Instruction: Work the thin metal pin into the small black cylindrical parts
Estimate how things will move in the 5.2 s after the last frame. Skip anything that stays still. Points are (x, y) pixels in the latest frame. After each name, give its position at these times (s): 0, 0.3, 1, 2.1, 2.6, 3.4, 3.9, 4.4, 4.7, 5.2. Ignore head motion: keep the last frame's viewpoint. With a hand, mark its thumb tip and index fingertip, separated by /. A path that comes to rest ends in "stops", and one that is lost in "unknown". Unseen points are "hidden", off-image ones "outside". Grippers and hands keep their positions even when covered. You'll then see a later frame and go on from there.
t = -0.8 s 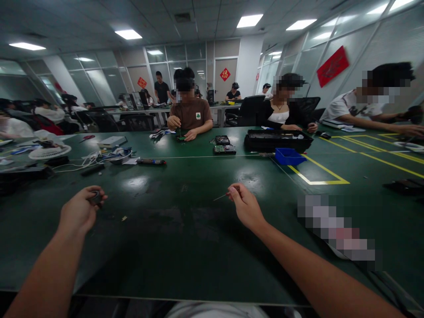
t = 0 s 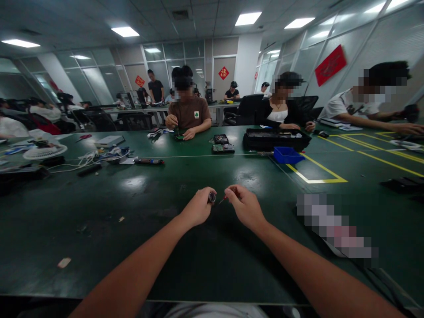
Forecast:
left hand: (212, 203)/(218, 196) (210, 205)/(215, 195) (210, 202)/(213, 191) (207, 200)/(211, 190) (208, 201)/(211, 190) stops
right hand: (227, 190)/(225, 195) (234, 185)/(231, 190) (235, 183)/(232, 186) (226, 192)/(224, 198) (227, 191)/(223, 195) (236, 182)/(235, 186) (228, 186)/(229, 194) (229, 187)/(225, 191) (227, 189)/(225, 190) (235, 181)/(233, 187)

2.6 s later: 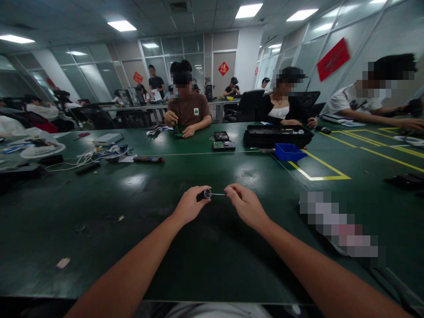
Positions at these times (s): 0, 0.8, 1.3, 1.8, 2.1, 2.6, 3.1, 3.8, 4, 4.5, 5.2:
thin metal pin tool with red handle: (225, 195) (230, 189) (228, 191) (227, 194) (226, 193) (229, 188) (228, 190) stops
right hand: (228, 189)/(224, 193) (238, 180)/(236, 184) (230, 184)/(231, 192) (230, 185)/(227, 189) (228, 187)/(226, 188) (236, 179)/(234, 185) (233, 182)/(231, 186) (231, 187)/(228, 188) (230, 187)/(228, 189) (234, 186)/(231, 189) (234, 185)/(232, 189)

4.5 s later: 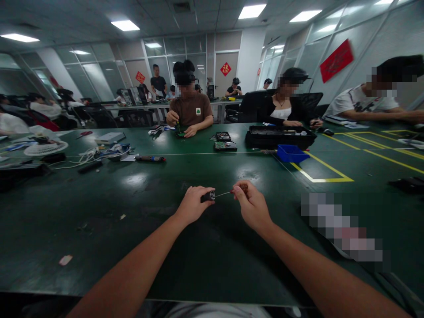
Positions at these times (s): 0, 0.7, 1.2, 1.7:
black cylinder with silver rim: (208, 196) (208, 198) (204, 191) (212, 205)
small round black insert: (213, 195) (214, 197) (224, 208) (222, 206)
left hand: (213, 202)/(216, 190) (212, 203)/(215, 192) (209, 195)/(209, 184) (223, 211)/(219, 200)

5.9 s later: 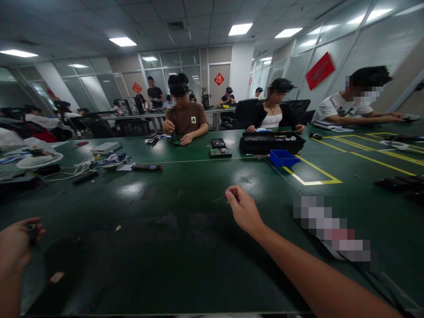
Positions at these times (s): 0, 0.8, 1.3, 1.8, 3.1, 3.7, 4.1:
thin metal pin tool with red handle: (225, 196) (218, 208) (225, 208) (223, 194) (224, 198) (223, 196) (222, 200)
black cylinder with silver rim: hidden (187, 193) (201, 203) stops
right hand: (227, 192)/(225, 195) (220, 199)/(220, 204) (227, 194)/(227, 200) (228, 191)/(226, 191) (229, 189)/(236, 206) (225, 195)/(224, 196) (226, 195)/(221, 194)

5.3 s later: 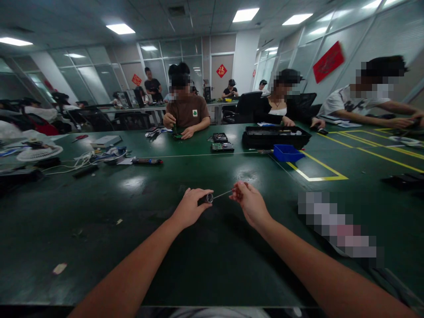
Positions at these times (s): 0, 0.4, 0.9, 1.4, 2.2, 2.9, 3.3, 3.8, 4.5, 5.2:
right hand: (238, 180)/(235, 186) (233, 183)/(230, 188) (230, 190)/(225, 195) (231, 188)/(226, 189) (235, 182)/(233, 186) (235, 184)/(232, 187) (232, 186)/(230, 188) (231, 187)/(229, 189) (232, 185)/(230, 187) (231, 187)/(227, 193)

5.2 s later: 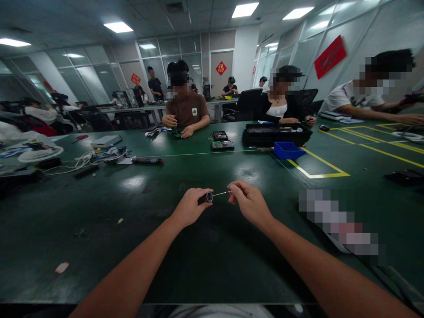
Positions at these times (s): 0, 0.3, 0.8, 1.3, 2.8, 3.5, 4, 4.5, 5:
right hand: (230, 186)/(227, 191) (232, 186)/(225, 185) (230, 184)/(229, 184) (235, 178)/(233, 183) (231, 183)/(224, 182) (229, 185)/(222, 188) (228, 188)/(227, 184) (232, 181)/(230, 185) (234, 179)/(231, 184)

